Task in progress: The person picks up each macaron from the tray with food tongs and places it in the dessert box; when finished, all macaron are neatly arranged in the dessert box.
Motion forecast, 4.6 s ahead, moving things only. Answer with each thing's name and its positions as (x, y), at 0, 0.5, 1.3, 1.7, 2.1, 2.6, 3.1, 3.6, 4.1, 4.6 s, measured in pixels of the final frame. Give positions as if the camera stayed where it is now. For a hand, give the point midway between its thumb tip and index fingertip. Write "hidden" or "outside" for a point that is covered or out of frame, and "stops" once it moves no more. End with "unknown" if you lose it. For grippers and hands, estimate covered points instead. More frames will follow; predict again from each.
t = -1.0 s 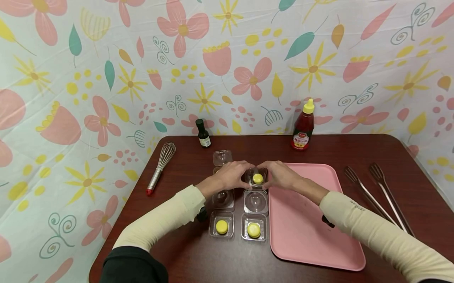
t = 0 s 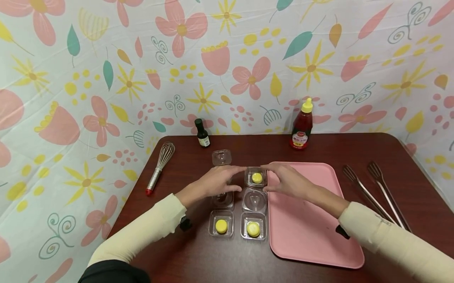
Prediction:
clear plastic lid: (255, 200) (255, 200) (254, 198) (254, 195) (253, 191) (257, 191) (257, 189) (256, 190) (255, 195) (254, 213)
left hand: (252, 179) (255, 196) (256, 197) (255, 192) (255, 188) (259, 189) (260, 184) (258, 188) (257, 195) (257, 213)
right hand: (269, 178) (271, 197) (268, 199) (268, 194) (270, 185) (275, 183) (275, 186) (274, 192) (265, 195) (265, 213)

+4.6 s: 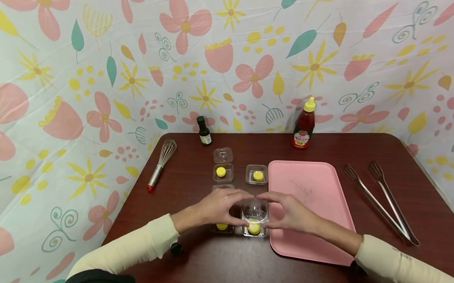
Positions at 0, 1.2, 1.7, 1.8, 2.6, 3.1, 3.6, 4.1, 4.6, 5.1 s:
clear plastic lid: (255, 211) (254, 223) stops
left hand: (259, 211) (260, 225) (260, 224) (260, 224) (261, 221) (257, 199) (227, 148) (221, 151) stops
right hand: (267, 211) (266, 224) (265, 225) (265, 224) (266, 220) (258, 194) (244, 153) (240, 151) (237, 153) (237, 150)

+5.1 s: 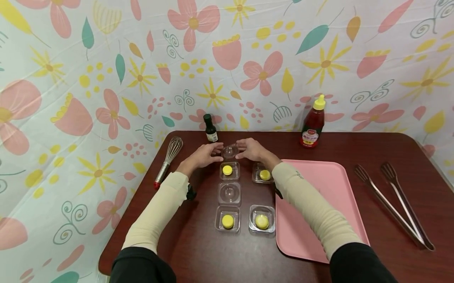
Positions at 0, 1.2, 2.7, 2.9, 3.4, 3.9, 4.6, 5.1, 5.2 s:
clear plastic lid: (229, 151) (235, 148) (227, 167) (228, 168) (228, 170) (230, 168) (234, 169) stops
left hand: (231, 151) (235, 147) (234, 167) (234, 169) (235, 172) (236, 170) (236, 169) (230, 187) (229, 190)
right hand: (243, 149) (248, 140) (239, 166) (239, 168) (238, 171) (240, 170) (246, 175) (242, 192) (241, 192)

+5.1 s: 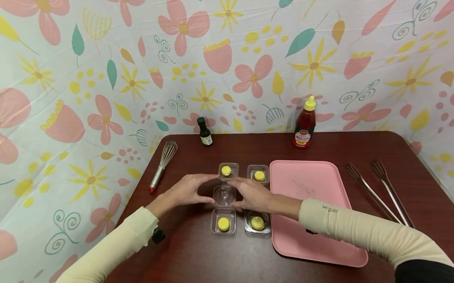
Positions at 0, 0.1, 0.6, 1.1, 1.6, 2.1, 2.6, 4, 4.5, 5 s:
clear plastic lid: (224, 196) (224, 195) (225, 196) (224, 195) (224, 189) (224, 185) (225, 183) (222, 187) (224, 205) (223, 219)
left hand: (224, 189) (224, 192) (226, 196) (226, 196) (225, 189) (226, 184) (226, 180) (225, 187) (228, 206) (228, 218)
right hand: (236, 193) (236, 194) (236, 196) (235, 195) (235, 187) (237, 176) (240, 178) (234, 187) (235, 204) (234, 220)

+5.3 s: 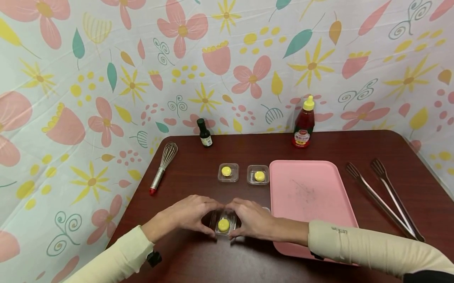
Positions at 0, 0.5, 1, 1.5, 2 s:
right hand: (233, 224) (233, 225) (235, 225) (235, 226) (238, 209)

